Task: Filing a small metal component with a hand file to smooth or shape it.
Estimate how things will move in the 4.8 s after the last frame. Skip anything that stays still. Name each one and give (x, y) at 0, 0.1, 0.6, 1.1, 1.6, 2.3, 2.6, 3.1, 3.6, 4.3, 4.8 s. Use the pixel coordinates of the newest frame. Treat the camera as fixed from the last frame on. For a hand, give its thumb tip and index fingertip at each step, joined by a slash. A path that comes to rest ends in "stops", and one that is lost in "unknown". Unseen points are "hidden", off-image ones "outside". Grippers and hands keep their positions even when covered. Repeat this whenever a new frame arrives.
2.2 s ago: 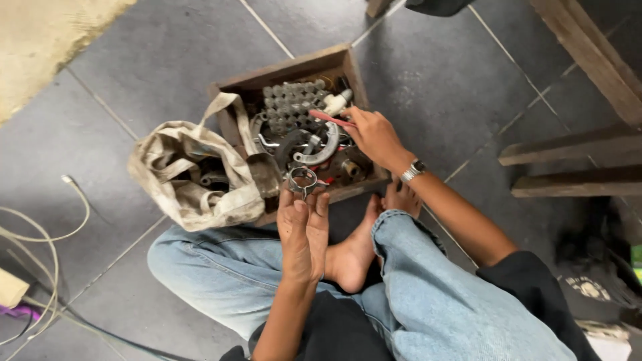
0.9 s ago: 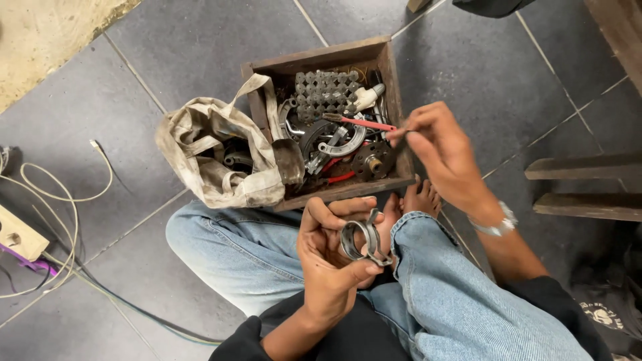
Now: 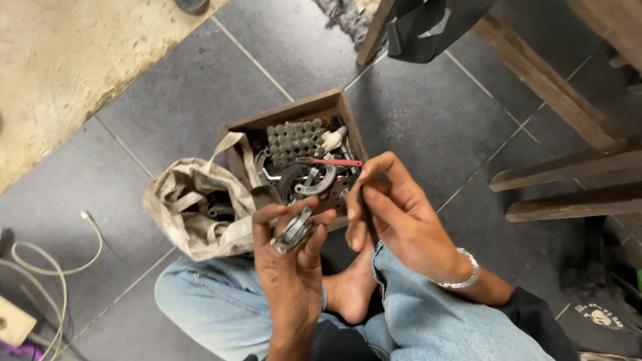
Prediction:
metal ring clamp: (294, 231) (290, 234) (270, 234) (293, 237) (284, 234) (279, 231) (279, 232) (279, 231) (295, 241) (320, 259) (344, 260)
flat dark hand file: (368, 219) (370, 217) (335, 238) (359, 232) (345, 233) (340, 243) (338, 237) (335, 226) (349, 225) (363, 241) (365, 234)
left hand: (295, 235)/(278, 206) (286, 244)/(272, 210) (272, 251)/(255, 228) (296, 254)/(280, 253) (285, 246)/(274, 252) (278, 243)/(269, 249) (279, 244)/(270, 249) (277, 243)/(268, 249) (304, 253)/(276, 241) (339, 275)/(308, 245) (364, 278)/(334, 249)
right hand: (370, 194)/(365, 179) (372, 194)/(369, 188) (361, 226)/(350, 207) (374, 210)/(373, 180) (358, 232)/(342, 201) (343, 241)/(351, 239) (343, 236)/(335, 230) (342, 230)/(328, 222) (353, 234)/(344, 221) (354, 255)/(364, 237) (372, 247)/(379, 233)

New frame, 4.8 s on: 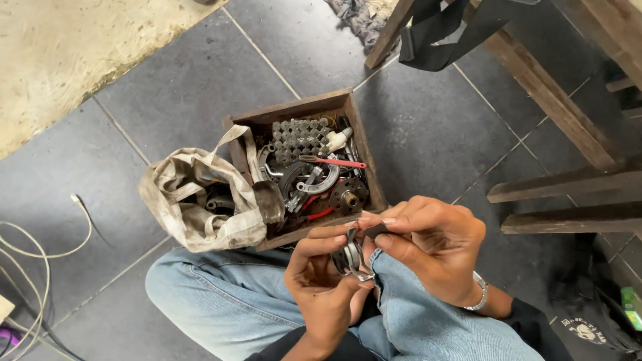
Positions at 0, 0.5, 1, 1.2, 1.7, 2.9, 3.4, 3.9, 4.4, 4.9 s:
metal ring clamp: (351, 257) (357, 254) (357, 255) (357, 255) (362, 256) (365, 254) (365, 253) (362, 254) (360, 252) (366, 251)
flat dark hand file: (375, 231) (367, 226) (367, 227) (367, 228) (374, 228) (373, 230) (375, 228) (376, 227) (378, 228) (384, 220)
left hand: (370, 276)/(341, 245) (377, 271)/(344, 245) (378, 269)/(345, 248) (373, 273)/(343, 249) (380, 271)/(347, 247) (385, 270)/(358, 244) (383, 270)/(355, 245) (380, 268)/(349, 247) (376, 268)/(346, 243) (383, 266)/(354, 240)
right hand: (381, 245)/(391, 230) (372, 239)/(385, 232) (373, 235)/(386, 227) (373, 235)/(387, 228) (378, 237)/(394, 229) (378, 240)/(390, 230) (380, 236)/(395, 231) (379, 234)/(392, 231) (378, 234)/(388, 229) (388, 226)/(405, 221)

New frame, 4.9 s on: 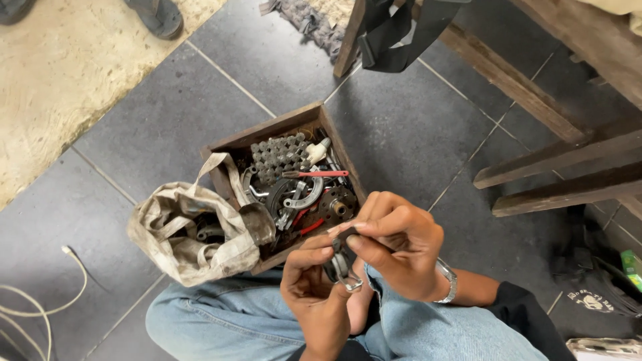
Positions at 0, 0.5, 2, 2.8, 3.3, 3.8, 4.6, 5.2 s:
metal ring clamp: (340, 268) (342, 270) (338, 270) (323, 266) (317, 265) (311, 267) (315, 263) (324, 276)
flat dark hand file: (347, 238) (353, 238) (345, 243) (337, 239) (334, 241) (331, 243) (329, 242) (334, 252)
left hand: (357, 281)/(328, 258) (359, 288)/(331, 262) (356, 287)/(330, 257) (340, 283)/(274, 246) (329, 282)/(267, 245) (325, 283)/(261, 240) (330, 278)/(268, 237) (339, 293)/(274, 246)
right hand: (353, 242)/(364, 236) (357, 244)/(367, 238) (350, 249)/(359, 247) (343, 251)/(350, 250) (340, 253)/(346, 253) (337, 250)/(343, 251) (334, 251)/(340, 249) (343, 258)/(342, 250)

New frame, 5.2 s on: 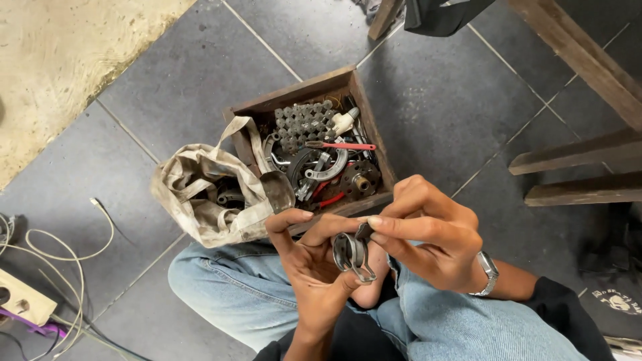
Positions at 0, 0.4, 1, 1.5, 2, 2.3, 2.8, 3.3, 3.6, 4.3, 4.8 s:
metal ring clamp: (352, 255) (355, 265) (372, 281) (372, 274) (374, 267) (373, 264) (367, 261) (362, 261) (358, 261) (341, 244) (333, 242)
flat dark hand file: (365, 231) (376, 248) (409, 239) (396, 257) (400, 262) (393, 242) (380, 244) (372, 242) (370, 241) (364, 225) (356, 227)
left hand: (368, 275)/(301, 218) (374, 277)/(310, 227) (390, 306)/(322, 236) (391, 294)/(324, 236) (407, 280)/(321, 251) (402, 270)/(319, 258) (395, 260)/(314, 262) (391, 269)/(310, 268) (388, 273)/(309, 271) (365, 261)/(304, 251) (372, 267)/(312, 235)
right hand: (374, 238)/(376, 230) (386, 256)/(390, 246) (416, 245)/(431, 236) (414, 267)/(407, 268) (420, 261)/(409, 263) (403, 241)/(405, 244) (393, 251)/(393, 239) (384, 241)/(383, 238) (380, 244)/(380, 237) (369, 223)/(368, 218) (363, 226)/(359, 215)

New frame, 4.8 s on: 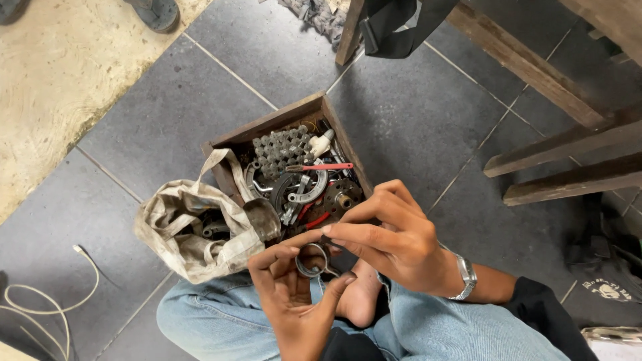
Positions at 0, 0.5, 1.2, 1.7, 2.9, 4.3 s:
metal ring clamp: (312, 260) (322, 270) (323, 270) (322, 270) (321, 271) (348, 258)
flat dark hand file: (329, 244) hidden hidden hidden (334, 253) (412, 237)
left hand: (352, 280)/(290, 256) (355, 283)/(294, 267) (357, 280)/(293, 274) (358, 280)/(292, 277) (358, 280)/(290, 281) (391, 278)/(325, 260)
right hand: (336, 242)/(330, 232) (346, 254)/(338, 242) (341, 252)/(334, 242) (337, 247)/(331, 241) (337, 247)/(332, 242) (398, 254)/(398, 229)

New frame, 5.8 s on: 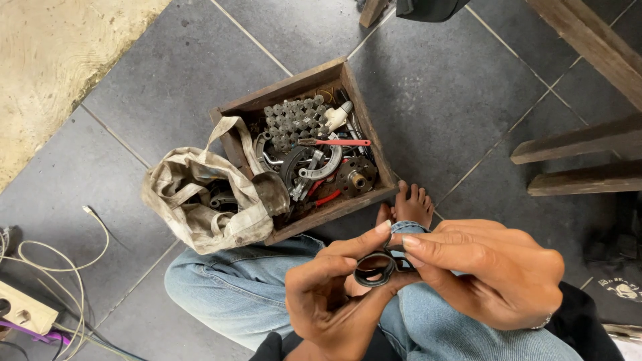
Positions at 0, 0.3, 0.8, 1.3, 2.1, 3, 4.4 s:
metal ring clamp: (375, 268) (374, 267) (372, 263) (369, 261) stops
flat dark hand file: (397, 248) (394, 247) (392, 242) (387, 242) (387, 238) (389, 247) (391, 250)
left hand: (406, 285)/(344, 263) (405, 282)/(343, 262) (399, 278)/(341, 260) (398, 277)/(340, 258) (398, 273)/(336, 256) (394, 279)/(331, 252) (388, 280)/(331, 251)
right hand: (409, 263)/(417, 242) (405, 259)/(410, 240) (405, 257)/(405, 238) (401, 256)/(400, 239) (400, 249)/(401, 236) (406, 257)/(404, 241) (409, 263)/(408, 245)

